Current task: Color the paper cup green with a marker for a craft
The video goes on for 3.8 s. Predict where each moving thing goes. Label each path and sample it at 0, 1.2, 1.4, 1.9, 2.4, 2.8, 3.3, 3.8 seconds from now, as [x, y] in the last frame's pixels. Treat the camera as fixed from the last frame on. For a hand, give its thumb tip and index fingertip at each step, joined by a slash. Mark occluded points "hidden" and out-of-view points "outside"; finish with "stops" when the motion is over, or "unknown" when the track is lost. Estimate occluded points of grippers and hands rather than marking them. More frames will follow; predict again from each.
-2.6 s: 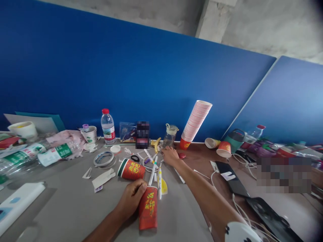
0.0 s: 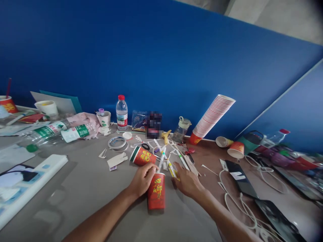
white marker with yellow band: [173, 171] [178, 163] [180, 165] [180, 165] [180, 165] [180, 165] [180, 165] hidden
right hand: [174, 178]/[172, 166] [175, 178]/[173, 163] [173, 180]/[170, 167] [181, 158]/[178, 157] [176, 151]/[172, 149] [180, 143]/[177, 144] [177, 148]/[174, 151] [143, 157]/[144, 145]

